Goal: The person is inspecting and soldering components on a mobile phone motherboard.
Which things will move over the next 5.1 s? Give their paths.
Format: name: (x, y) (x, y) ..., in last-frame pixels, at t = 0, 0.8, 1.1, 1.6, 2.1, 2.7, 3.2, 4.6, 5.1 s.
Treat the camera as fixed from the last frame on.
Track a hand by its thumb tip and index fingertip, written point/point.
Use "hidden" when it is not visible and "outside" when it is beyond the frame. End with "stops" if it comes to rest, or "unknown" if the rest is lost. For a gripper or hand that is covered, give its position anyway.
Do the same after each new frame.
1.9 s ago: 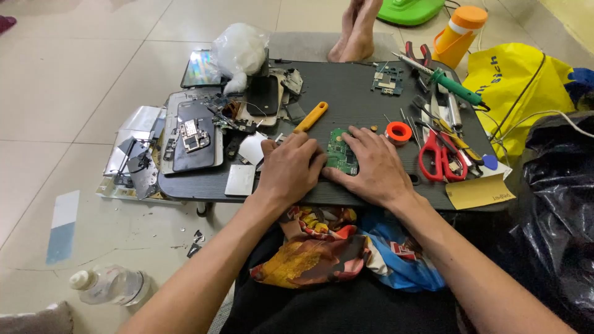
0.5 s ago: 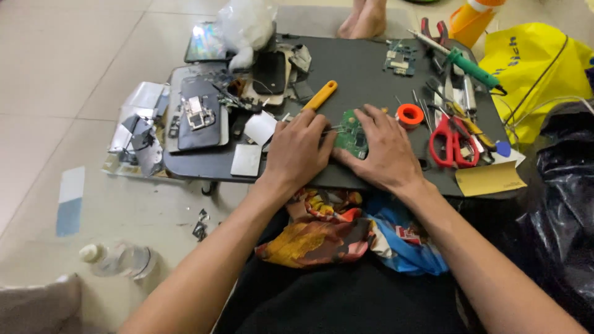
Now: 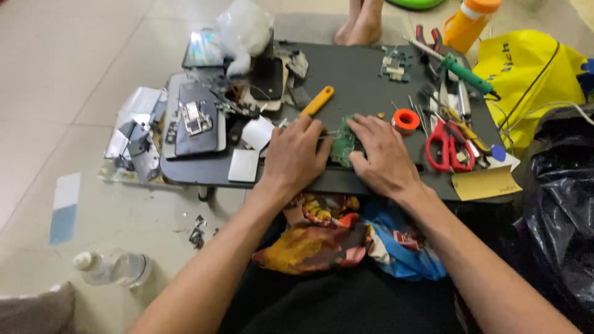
metal tweezers: (326, 135) (323, 136) (323, 135) (324, 133) (323, 133) (321, 130) (325, 123) (314, 131) (324, 120)
left hand: (327, 141)/(320, 134) (327, 139)/(320, 133) (326, 139)/(320, 132) (326, 138)/(318, 132) (324, 138)/(319, 129) (323, 135)/(318, 129) (318, 124)/(319, 121) (319, 142)/(313, 133) (327, 125)/(318, 115)
right hand: (357, 155)/(349, 120) (337, 151)/(357, 121) (336, 145)/(358, 119) (355, 161)/(343, 120) (347, 157)/(349, 126) (338, 156)/(353, 125) stops

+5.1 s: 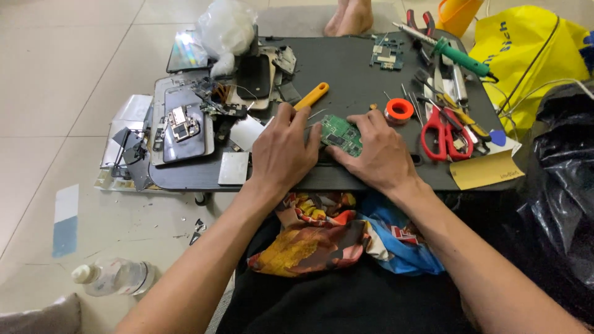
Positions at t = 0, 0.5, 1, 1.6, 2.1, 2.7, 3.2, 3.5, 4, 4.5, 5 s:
left hand: (316, 122)/(307, 112) (324, 138)/(316, 141) (326, 136)/(312, 140) (326, 134)/(315, 138) (320, 131)/(308, 135) (323, 134)/(311, 137) (320, 136)/(310, 141) (318, 134)/(307, 139) (325, 138)/(312, 141) (321, 132)/(310, 139) (321, 134)/(310, 142)

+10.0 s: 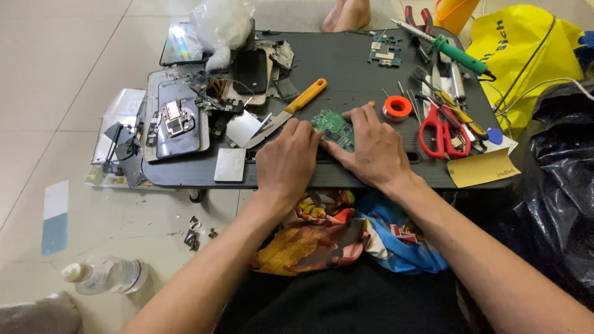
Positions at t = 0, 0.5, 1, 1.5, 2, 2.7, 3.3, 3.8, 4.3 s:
metal tweezers: hidden hidden (304, 117) (314, 132) stops
left hand: (317, 131)/(307, 140) (323, 137)/(314, 146) (306, 129)/(298, 118) (310, 128)/(304, 130) stops
right hand: (328, 144)/(348, 117) (329, 144)/(345, 115) (344, 140)/(334, 110) (330, 141)/(335, 120) stops

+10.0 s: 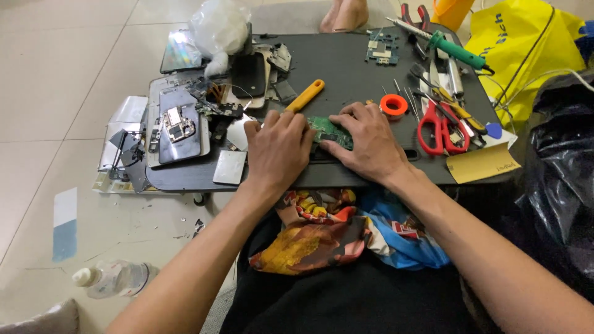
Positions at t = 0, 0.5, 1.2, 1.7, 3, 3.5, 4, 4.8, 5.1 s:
left hand: (311, 127)/(302, 132) (312, 128)/(302, 132) (305, 125)/(298, 126) (306, 130)/(299, 132) (311, 128)/(301, 131) (311, 129)/(300, 132) (307, 128)/(298, 133) (303, 130)/(292, 132) (298, 125)/(287, 124)

